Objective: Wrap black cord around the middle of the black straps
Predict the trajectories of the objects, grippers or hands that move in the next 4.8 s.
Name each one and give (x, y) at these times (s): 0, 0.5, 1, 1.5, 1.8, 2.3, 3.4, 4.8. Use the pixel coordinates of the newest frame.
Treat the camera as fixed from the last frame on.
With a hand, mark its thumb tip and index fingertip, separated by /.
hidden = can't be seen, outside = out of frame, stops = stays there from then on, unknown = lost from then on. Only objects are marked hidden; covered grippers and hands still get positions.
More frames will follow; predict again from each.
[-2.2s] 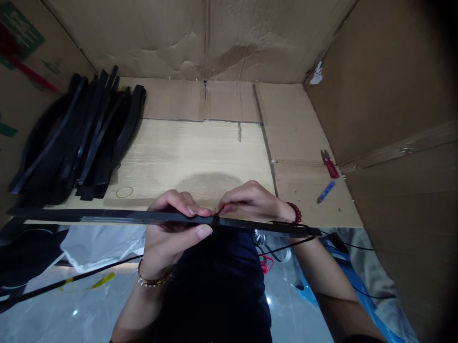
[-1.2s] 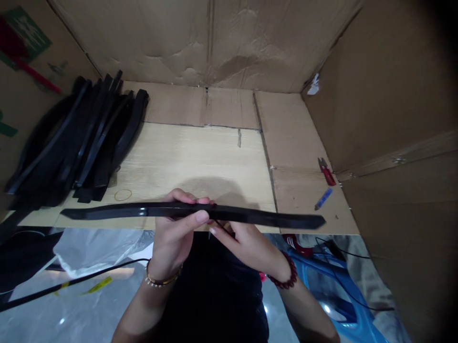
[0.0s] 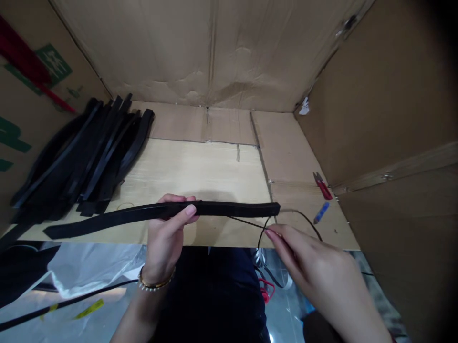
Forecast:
long black strap bundle: (179, 209) (198, 209) (206, 220) (207, 220) (206, 212) (209, 211) (224, 208) (220, 213)
thin black cord: (258, 226) (212, 244) (234, 221) (232, 224) (232, 222) (226, 229) (231, 239) (238, 241)
left hand: (194, 205)/(180, 200) (218, 209)/(203, 203) (230, 222)/(215, 213) (232, 224)/(221, 214) (231, 216)/(222, 208) (218, 223)/(216, 213) (230, 228)/(225, 215) (230, 233)/(227, 203)
right hand: (274, 239)/(269, 239) (217, 278)/(209, 250) (236, 243)/(233, 213) (234, 226)/(233, 219) (236, 215)/(234, 212) (236, 228)/(220, 224) (216, 237)/(233, 241) (216, 246)/(233, 237)

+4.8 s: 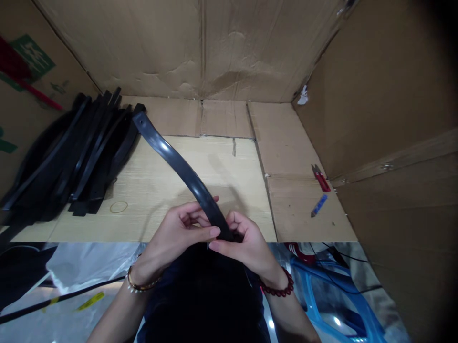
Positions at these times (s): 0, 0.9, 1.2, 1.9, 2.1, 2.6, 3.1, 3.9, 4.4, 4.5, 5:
long black strap bundle: (212, 211) (210, 212) (208, 212) (207, 210) (200, 202) (190, 194) (191, 202) (192, 215) (191, 213) (190, 211) (189, 199)
thin black cord: (230, 238) (227, 232) (228, 228) (221, 220) (215, 213) (205, 219) (207, 223) (219, 222) (211, 218) (211, 217) (209, 214)
left hand: (221, 231)/(220, 200) (217, 225)/(219, 210) (221, 230)/(219, 212) (219, 218)/(215, 211) (216, 209)/(209, 204) (211, 203)/(203, 194) (211, 210)/(202, 205) (207, 226)/(201, 218) (206, 224)/(200, 214) (204, 219)/(197, 211) (207, 210)/(201, 202)
right hand: (207, 245)/(226, 235) (230, 234)/(230, 237) (231, 225)/(232, 229) (223, 215)/(223, 221) (213, 219)/(210, 222) (206, 235)/(196, 232) (211, 233)/(208, 243) (230, 214)/(224, 220) (213, 219)/(208, 223) (210, 221)/(205, 224) (204, 224)/(197, 217)

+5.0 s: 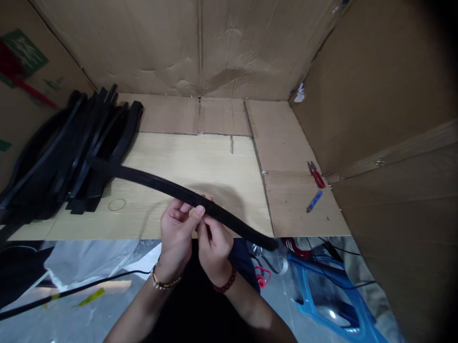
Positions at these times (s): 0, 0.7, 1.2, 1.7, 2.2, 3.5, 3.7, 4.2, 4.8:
long black strap bundle: (188, 195) (178, 198) (183, 205) (189, 213) (192, 205) (201, 214) (203, 214) (202, 213) (194, 209)
thin black cord: (207, 210) (205, 209) (211, 214) (213, 224) (209, 212) (223, 227) (223, 227) (225, 225) (224, 215)
left hand: (206, 205)/(199, 198) (203, 206)/(194, 202) (203, 217)/(193, 208) (203, 227)/(195, 219) (202, 210)/(196, 206) (215, 226)/(209, 214) (216, 225)/(210, 214) (218, 231)/(211, 219) (212, 221)/(202, 212)
right hand: (202, 220)/(195, 213) (207, 221)/(204, 221) (221, 210)/(217, 213) (217, 219)/(214, 224) (217, 216)/(205, 208) (224, 228)/(224, 225) (226, 228)/(225, 226) (234, 214)/(225, 223) (235, 200)/(227, 212)

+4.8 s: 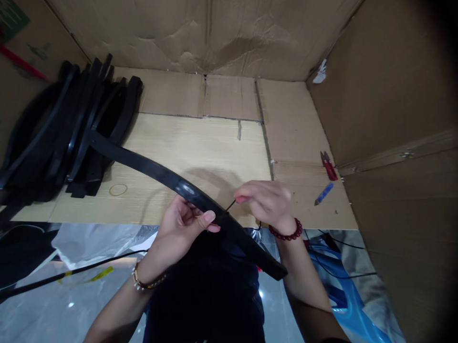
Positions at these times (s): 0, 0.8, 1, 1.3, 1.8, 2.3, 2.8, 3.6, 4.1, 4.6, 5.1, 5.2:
long black strap bundle: (198, 198) (199, 192) (202, 194) (202, 195) (198, 193) (197, 185) (190, 179) (182, 192) (180, 208) (183, 217) (180, 194) (180, 195)
thin black cord: (230, 206) (228, 215) (231, 220) (229, 221) (232, 217) (226, 204) (215, 200) (217, 219) (226, 235) (234, 231) (208, 209) (207, 214)
left hand: (218, 211)/(206, 202) (216, 205)/(201, 187) (215, 207)/(203, 187) (214, 205)/(203, 186) (215, 207)/(205, 188) (213, 192)/(200, 184) (206, 187)/(193, 176) (205, 207)/(193, 195) (202, 228)/(195, 213) (199, 234)/(192, 217) (196, 198)/(184, 189) (196, 198)/(182, 189)
right hand: (243, 190)/(234, 202) (229, 217)/(225, 213) (231, 224)/(231, 221) (229, 221)/(229, 220) (233, 215)/(232, 217) (224, 205)/(219, 204) (212, 212)/(205, 198) (223, 220)/(228, 227) (243, 234)/(245, 239) (246, 225)/(238, 227) (207, 225)/(198, 214) (206, 229)/(196, 217)

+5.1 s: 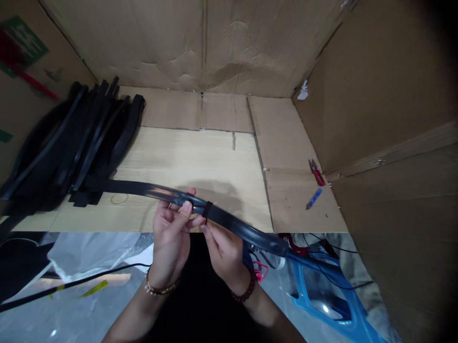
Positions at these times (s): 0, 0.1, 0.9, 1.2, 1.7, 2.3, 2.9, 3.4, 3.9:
long black strap bundle: (181, 199) (181, 200) (178, 208) (183, 217) (180, 220) (185, 199) (180, 196) (176, 251) (178, 264)
thin black cord: (206, 213) (206, 218) (213, 220) (217, 239) (217, 249) (215, 212) (210, 210) (209, 239) (209, 254)
left hand: (195, 202)/(184, 195) (195, 202)/(182, 195) (200, 213)/(183, 207) (204, 229)/(191, 216) (198, 237)/(192, 220) (200, 205)/(187, 194) (203, 201)/(186, 193) (196, 241)/(183, 240) (199, 253)/(185, 257)
right hand: (206, 229)/(197, 219) (204, 232)/(196, 221) (217, 231)/(216, 230) (229, 234)/(234, 242) (227, 243)/(221, 245) (214, 223)/(204, 215) (209, 223)/(198, 221) (213, 251)/(210, 248) (219, 274)/(211, 257)

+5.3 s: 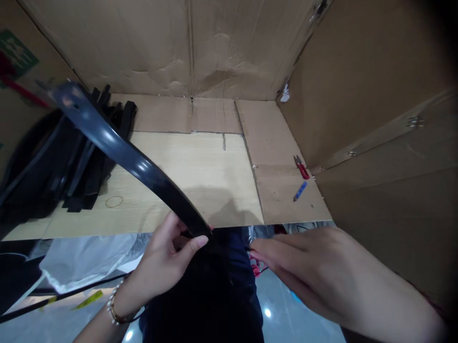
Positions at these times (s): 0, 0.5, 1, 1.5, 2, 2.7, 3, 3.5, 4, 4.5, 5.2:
long black strap bundle: (182, 208) (183, 208) (183, 204) (182, 198) (180, 200) (176, 201) (170, 198) (167, 203) (161, 212) (161, 222) (163, 192)
thin black cord: (236, 248) (248, 228) (241, 214) (212, 234) (201, 228) (199, 226) (192, 222) (186, 239) (221, 234) (230, 208) (188, 214)
left hand: (206, 237)/(203, 222) (207, 228)/(199, 213) (207, 225)/(195, 208) (208, 207)/(189, 199) (198, 204)/(180, 196) (187, 201)/(176, 196) (189, 199)/(175, 194) (192, 201)/(174, 205) (187, 213)/(172, 210) (189, 236)/(176, 229) (182, 191)/(169, 187)
right hand: (264, 254)/(267, 268) (279, 239)/(279, 234) (261, 205)/(264, 205) (214, 278)/(209, 272) (159, 317)/(166, 299) (196, 252)/(195, 250) (187, 255)/(187, 266) (181, 291)/(178, 281) (256, 246)/(249, 246) (242, 187)/(243, 192) (189, 228)/(186, 228)

